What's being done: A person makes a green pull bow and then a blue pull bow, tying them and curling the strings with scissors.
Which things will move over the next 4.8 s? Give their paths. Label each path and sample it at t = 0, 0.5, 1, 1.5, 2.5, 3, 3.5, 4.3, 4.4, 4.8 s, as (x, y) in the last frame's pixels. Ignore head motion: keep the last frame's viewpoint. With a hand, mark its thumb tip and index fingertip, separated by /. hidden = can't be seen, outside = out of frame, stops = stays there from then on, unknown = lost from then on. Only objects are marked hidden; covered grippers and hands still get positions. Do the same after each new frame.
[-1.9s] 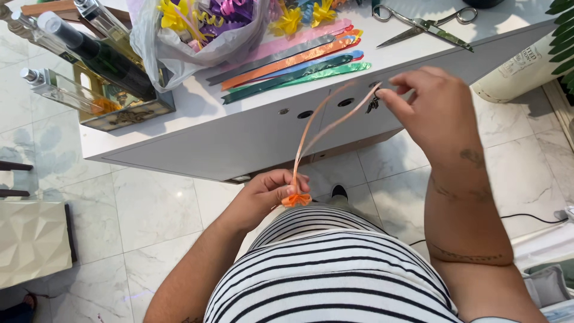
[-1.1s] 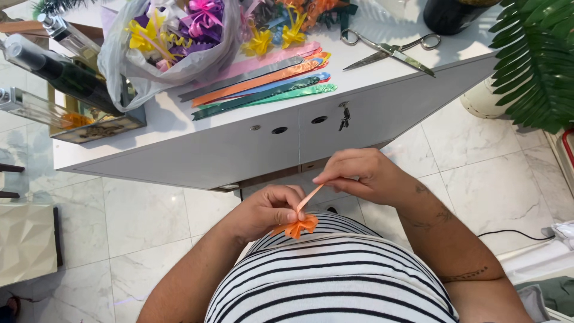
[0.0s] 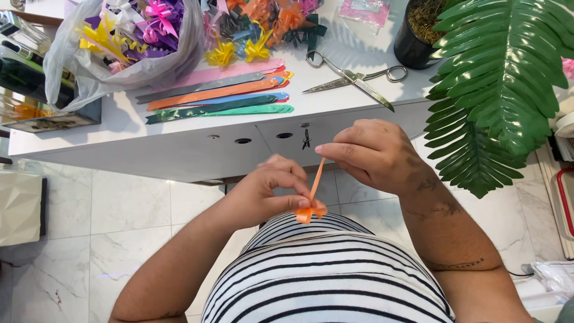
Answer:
orange ribbon pull bow: (310, 212) (291, 135) (288, 143) (285, 164) (292, 186) (289, 191) (279, 173) (289, 180) (291, 182) (287, 188)
left hand: (311, 201)/(312, 201) (284, 139)/(285, 135) (284, 147)/(282, 146) (279, 158)/(279, 157) (292, 184)/(294, 175) (283, 191)/(291, 179) (271, 167)/(271, 153) (287, 178)/(293, 164) (287, 179)/(292, 166) (287, 187)/(290, 172)
right hand: (332, 150)/(319, 151) (298, 167)/(300, 162) (289, 175)/(289, 171) (293, 158)/(296, 166) (287, 167)/(273, 163) (293, 177)/(295, 179) (292, 172)/(287, 172) (293, 168)/(293, 166) (293, 171)/(293, 148) (301, 160)/(298, 161)

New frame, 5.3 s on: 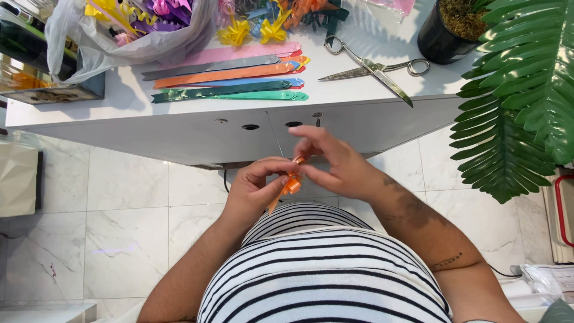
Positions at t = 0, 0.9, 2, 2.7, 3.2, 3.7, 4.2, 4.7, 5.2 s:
orange ribbon pull bow: (291, 184) (291, 187) (279, 191) (273, 188) (271, 184) (272, 183) (276, 185) stops
left hand: (292, 180)/(297, 164) (288, 183)/(286, 167) (278, 190)/(279, 187) (280, 189)/(281, 186) (282, 185)/(284, 180) (279, 182)/(282, 181) (283, 186)/(285, 184) (283, 185)/(281, 180) (282, 189)/(283, 185)
right hand: (301, 168)/(292, 130) (303, 169)/(297, 170) (298, 160)/(292, 164) (321, 183)/(294, 162) (289, 183)/(282, 181) (295, 179)/(291, 177) (298, 182)/(295, 177) (294, 181)/(288, 177) (290, 184)/(283, 181)

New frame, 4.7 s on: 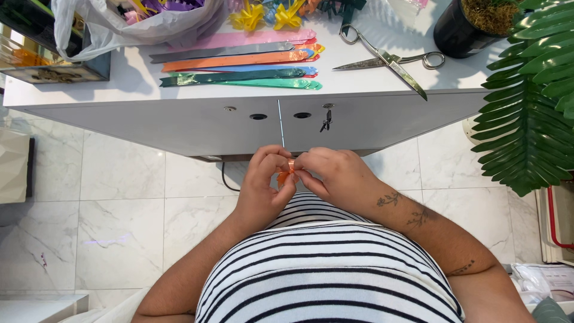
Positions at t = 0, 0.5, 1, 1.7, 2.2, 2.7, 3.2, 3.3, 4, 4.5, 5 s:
orange ribbon pull bow: (285, 175) (285, 177) (290, 171) (281, 161) (283, 157) (278, 161) (282, 162) (284, 163) (301, 178) (301, 183) (283, 149)
left hand: (292, 176)/(290, 171) (291, 180)/(293, 176) (289, 178)/(289, 176) (280, 169)/(282, 168) (277, 165)/(276, 169) (282, 169)/(278, 169) (282, 167)/(280, 168) (283, 166)/(281, 168) (302, 175)/(297, 172) (299, 165)/(299, 163) (268, 139)/(269, 145)
right hand: (303, 172)/(297, 168) (300, 176)/(292, 172) (303, 174)/(295, 172) (302, 175)/(287, 174) (294, 169)/(282, 174) (295, 171)/(285, 174) (295, 170)/(301, 185) (297, 168)/(303, 185) (317, 143)/(301, 157) (300, 154)/(290, 155) (311, 171)/(316, 180)

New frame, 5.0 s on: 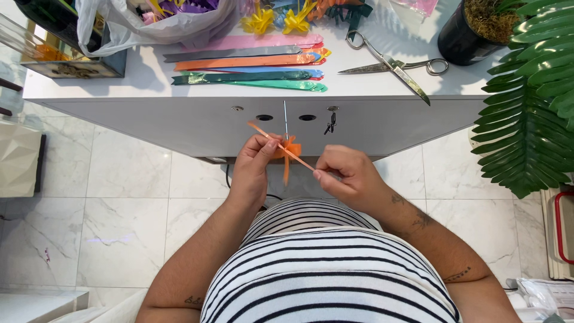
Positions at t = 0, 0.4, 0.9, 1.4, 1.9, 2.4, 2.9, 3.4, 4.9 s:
orange ribbon pull bow: (288, 150) (288, 142) (317, 162) (301, 158) (272, 127) (243, 125) (229, 139) (225, 134) (257, 107)
left hand: (274, 140)/(274, 146) (274, 137)/(269, 145) (267, 149)/(281, 132) (303, 167)/(314, 155) (276, 132)/(279, 114) (248, 132)/(247, 110) (232, 146)/(238, 129) (234, 143)/(235, 128) (260, 114)/(261, 94)
right hand: (315, 172)/(320, 180) (318, 167)/(326, 179) (327, 158)/(336, 170) (325, 163)/(339, 170) (303, 175)/(317, 173) (240, 136)/(247, 138) (236, 150)/(232, 139) (233, 153)/(236, 145) (383, 77)/(388, 57)

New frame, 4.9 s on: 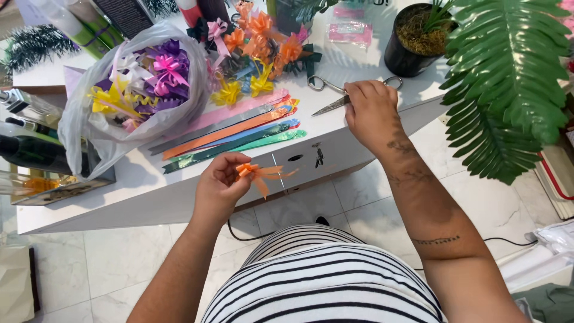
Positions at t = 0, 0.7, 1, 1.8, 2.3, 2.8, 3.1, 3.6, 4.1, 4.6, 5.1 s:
orange ribbon pull bow: (248, 170) (231, 161) (230, 170) (199, 201) (193, 207) (200, 208) (208, 206) (224, 211) (227, 217) (232, 209) (237, 219)
metal scissors: (350, 98) (356, 142) (297, 177) (254, 219) (247, 229) (247, 227) (238, 225) (241, 225) (244, 227) (251, 223) (259, 223)
left hand: (253, 176)/(249, 158) (237, 165)/(228, 152) (235, 170)/(223, 161) (203, 200)/(190, 195) (200, 201)/(186, 197) (209, 204)/(195, 198) (215, 208)/(204, 202) (228, 213)/(218, 208) (233, 214)/(230, 209) (236, 214)/(235, 201) (247, 223)/(247, 215)
right hand: (349, 105)/(347, 88) (349, 148)/(346, 140) (283, 185)/(289, 181) (256, 207)/(252, 215) (242, 221)/(242, 224) (243, 212)/(243, 213) (238, 211)/(239, 214) (238, 202)/(238, 213) (236, 207)/(241, 216) (246, 202)/(248, 211) (250, 214)/(254, 219)

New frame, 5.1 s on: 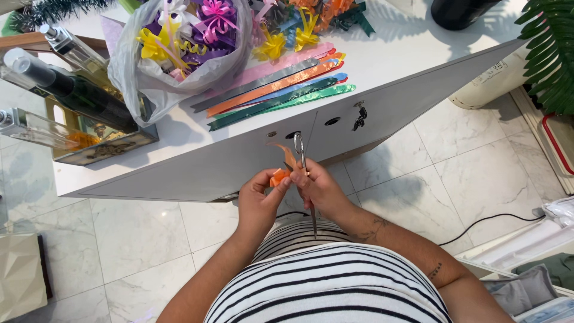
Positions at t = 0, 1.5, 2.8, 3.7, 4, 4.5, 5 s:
orange ribbon pull bow: (280, 177) (215, 166) (299, 71) (338, 39) (281, 36) (265, 86) (203, 120)
metal scissors: (306, 178) (389, 154) (383, 83) (384, 52) stops
left hand: (291, 180)/(289, 173) (222, 164)/(221, 161) (300, 73)/(311, 64) (342, 39)/(332, 11) (288, 30)/(274, 10) (267, 83)/(262, 57) (196, 119)/(191, 100)
right hand: (294, 170)/(295, 178) (407, 128)/(386, 147) (371, 83)/(362, 76) (350, 54)/(344, 31) (374, 101)/(374, 96) (290, 95)/(275, 77) (251, 149)/(244, 143)

